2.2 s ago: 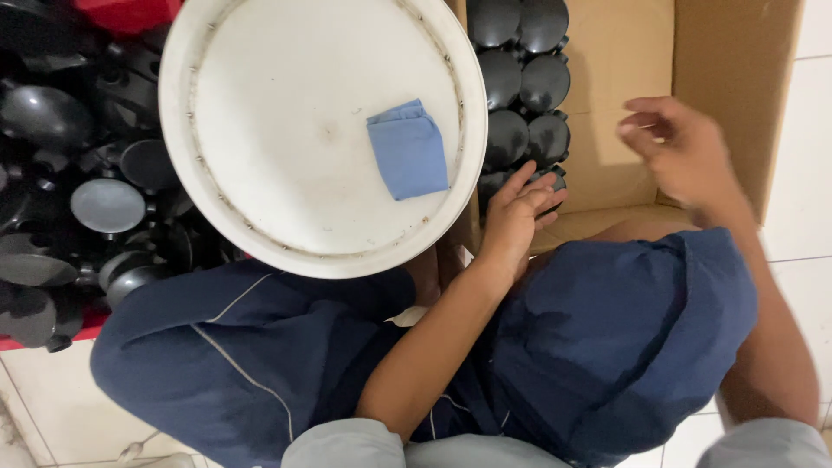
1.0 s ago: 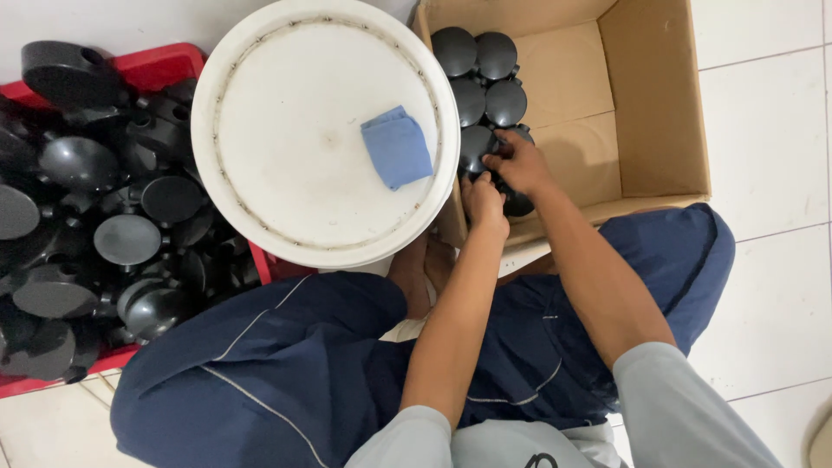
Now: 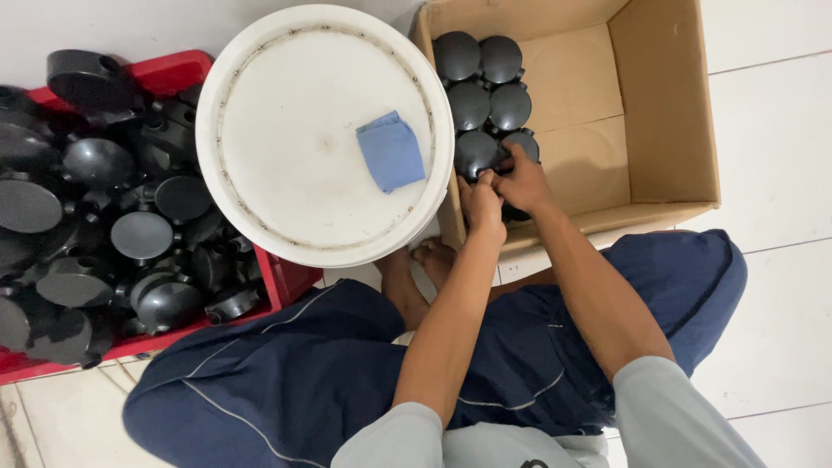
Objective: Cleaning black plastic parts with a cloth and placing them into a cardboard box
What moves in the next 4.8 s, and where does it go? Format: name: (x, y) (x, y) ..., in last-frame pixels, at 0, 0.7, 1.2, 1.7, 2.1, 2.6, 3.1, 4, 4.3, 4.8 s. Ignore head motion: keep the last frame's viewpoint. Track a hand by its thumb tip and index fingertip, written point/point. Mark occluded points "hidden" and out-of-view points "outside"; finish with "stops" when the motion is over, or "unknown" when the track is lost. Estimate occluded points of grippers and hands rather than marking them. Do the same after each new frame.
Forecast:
blue cloth: (390, 152) (390, 152) (390, 152) (390, 152) (390, 152) (390, 152) (390, 152) (381, 151) (369, 124) (329, 161)
round black plastic part: (169, 306) (169, 306) (169, 306) (154, 301) (169, 298) (172, 184) (314, 161) (319, 166) stops
round black plastic part: (476, 195) (463, 213) (463, 213) (463, 213) (463, 213) (463, 213) (463, 213) (463, 213) (463, 213) hidden
left hand: (492, 164)/(460, 173) (367, 280)/(359, 208) (117, 338)/(66, 336) (153, 320)/(114, 320) (146, 321)/(111, 315) (106, 223)/(42, 209) (299, 181)/(262, 165) (334, 210)/(255, 152) (336, 215)/(264, 146) (346, 216)/(259, 144)
right hand: (487, 174)/(502, 145) (483, 117)/(510, 78) (150, 327)/(136, 281) (178, 320)/(147, 289) (178, 313)/(147, 281) (162, 205)/(158, 155) (324, 170)/(323, 146) (372, 151)/(375, 134) (350, 146)/(366, 89) (340, 172)/(310, 158)

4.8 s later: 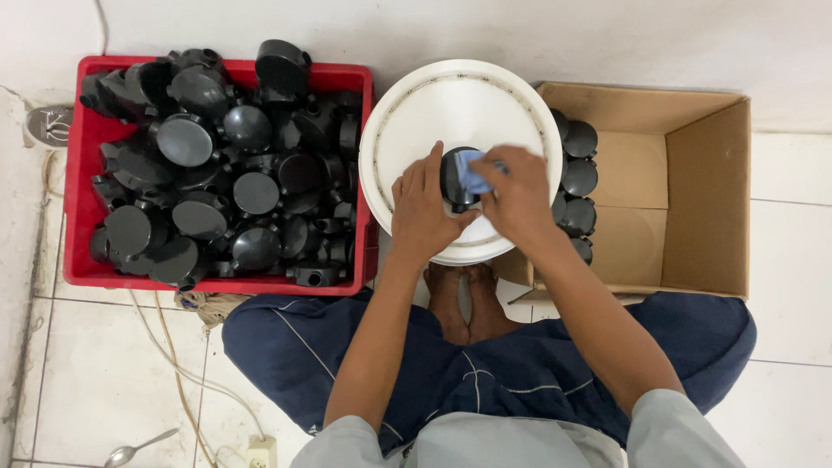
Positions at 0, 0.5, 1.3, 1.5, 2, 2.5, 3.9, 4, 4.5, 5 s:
blue cloth: (476, 172) (467, 164) (454, 168) (478, 187) (455, 181) (454, 155) (464, 151) (455, 170) (452, 148) (481, 167)
left hand: (477, 217)/(439, 144) (470, 222)/(430, 141) (466, 212)/(421, 142) (465, 215)/(421, 139) (462, 213)/(420, 144) (466, 212)/(418, 142) (464, 212)/(422, 145) (461, 210)/(421, 145) (461, 217)/(425, 147) (445, 221)/(443, 151)
right hand: (482, 183)/(470, 165) (483, 179)/(464, 164) (462, 190)/(442, 177) (491, 205)/(468, 188) (462, 203)/(444, 192) (467, 176)/(444, 162) (471, 175)/(453, 154) (464, 194)/(445, 174) (472, 168)/(449, 147) (499, 181)/(478, 164)

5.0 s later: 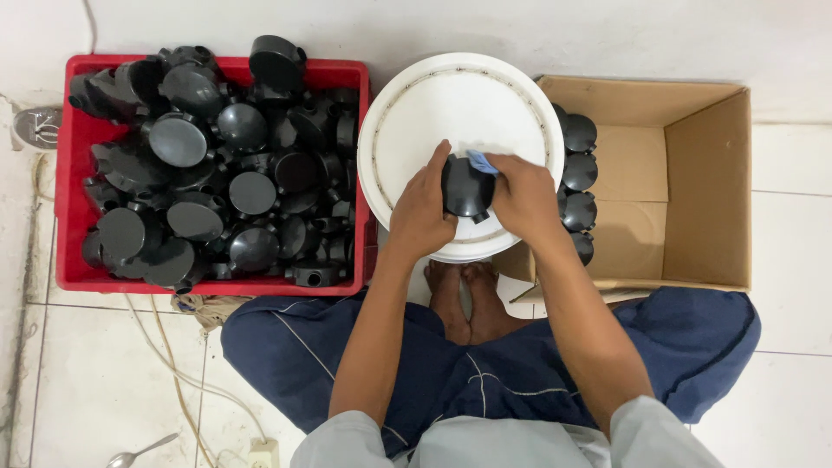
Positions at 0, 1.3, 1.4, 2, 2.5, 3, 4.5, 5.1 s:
blue cloth: (482, 162) (519, 178) (511, 190) (498, 206) (514, 209) (510, 201) (511, 211) (512, 210)
left hand: (446, 218)/(444, 146) (485, 192)/(454, 143) (484, 192)/(478, 161) (489, 187)/(498, 193) (507, 217)/(494, 195) (500, 207)/(495, 191) (497, 213)/(490, 191) (497, 211)/(495, 199)
right hand: (501, 176)/(480, 160) (532, 167)/(524, 173) (521, 171)/(511, 162) (515, 191)/(526, 203) (510, 201)/(520, 205) (498, 195)/(506, 194) (511, 219)/(515, 198) (569, 177)/(531, 171)

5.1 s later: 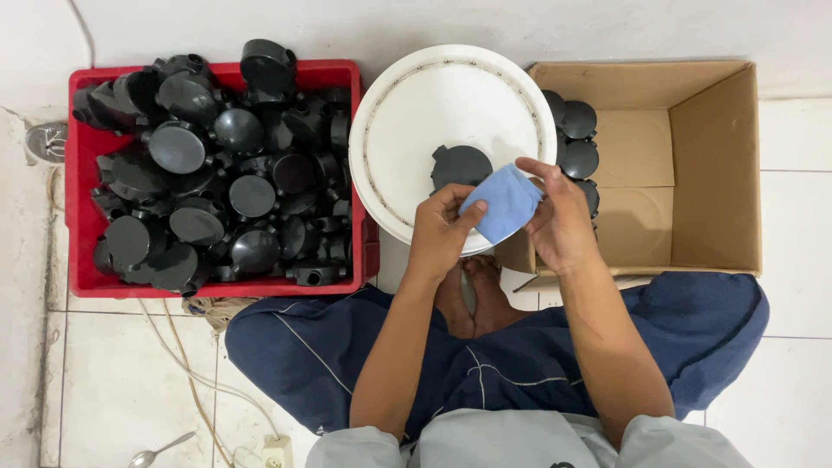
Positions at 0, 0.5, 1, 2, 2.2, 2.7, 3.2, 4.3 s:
blue cloth: (502, 203) (536, 166) (505, 179) (508, 172) (477, 151) (478, 154) (527, 187) (492, 186)
left hand: (486, 205)/(484, 192) (474, 192)/(449, 167) (482, 207)/(448, 149) (478, 210)/(453, 153) (481, 219)/(459, 156) (469, 218)/(460, 161) (437, 198)/(455, 165) (468, 199)/(463, 159)
right hand: (555, 167)/(520, 163) (522, 161)/(533, 147) (510, 193)/(505, 179) (519, 176)/(515, 172) (496, 155)/(475, 140) (488, 160)/(469, 141) (533, 189)/(525, 174) (483, 179)/(495, 186)

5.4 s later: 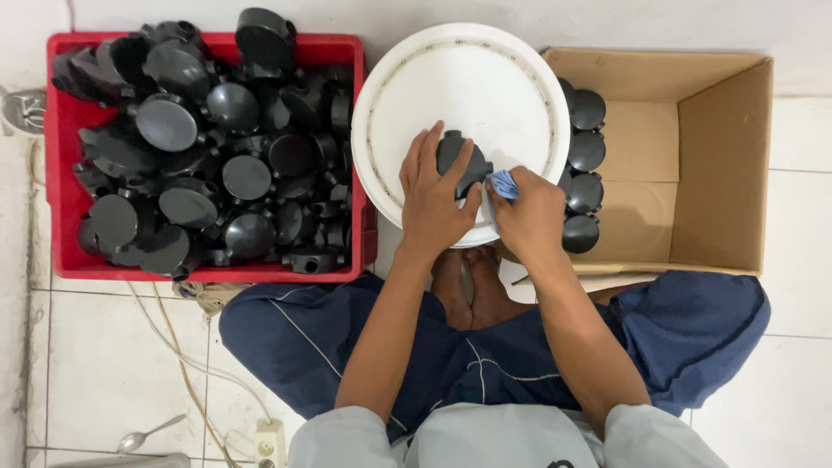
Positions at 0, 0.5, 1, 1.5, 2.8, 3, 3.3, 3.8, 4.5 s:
blue cloth: (502, 186) (540, 177) (497, 171) (502, 161) (511, 171) (518, 173) (510, 154) (506, 149) (501, 136)
left hand: (477, 185)/(472, 143) (453, 191)/(476, 157) (472, 183)/(482, 154) (471, 183)/(482, 155) (467, 189)/(485, 162) (473, 194)/(487, 167) stops
right hand: (492, 187)/(507, 191) (530, 160)/(528, 160) (501, 175)/(496, 165) (502, 161)/(497, 155) (509, 165)/(508, 172) (514, 161)/(517, 165) (502, 145)/(511, 153) (497, 147)/(509, 152) (491, 141)/(504, 143)

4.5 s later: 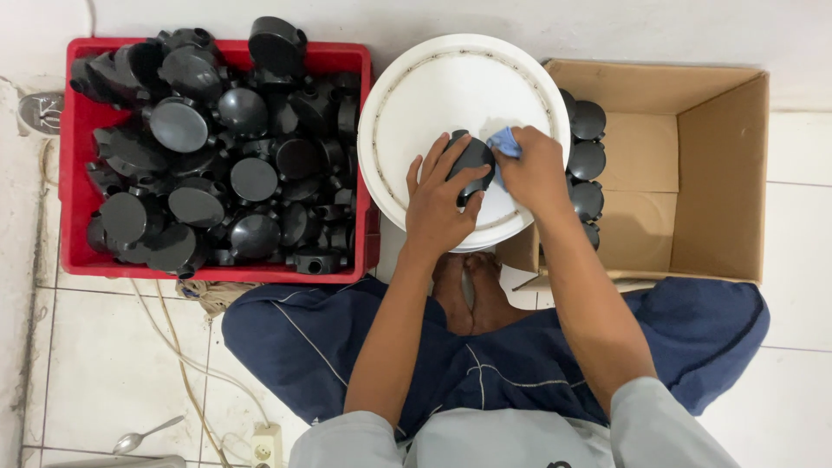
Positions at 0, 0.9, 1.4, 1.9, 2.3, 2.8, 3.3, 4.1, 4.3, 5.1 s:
blue cloth: (503, 143) (552, 187) (527, 173) (504, 133) (502, 132) (507, 173) (500, 192) (498, 208) (533, 165) (540, 171)
left hand: (480, 197)/(488, 173) (457, 194)/(484, 181) (467, 197)/(484, 174) (482, 192)/(484, 178) (483, 191)/(485, 177) (483, 189)/(484, 162) (477, 182)/(484, 158) (483, 190)/(482, 161) (471, 194)/(487, 168) (494, 194)/(467, 155)
right hand: (494, 148)/(506, 151) (552, 178)/(556, 171) (521, 162)/(521, 151) (495, 134)/(504, 131) (495, 138)/(503, 137) (508, 174)/(502, 156) (501, 191)/(506, 187) (497, 201)/(495, 186) (540, 164)/(538, 146) (549, 163)/(546, 146)

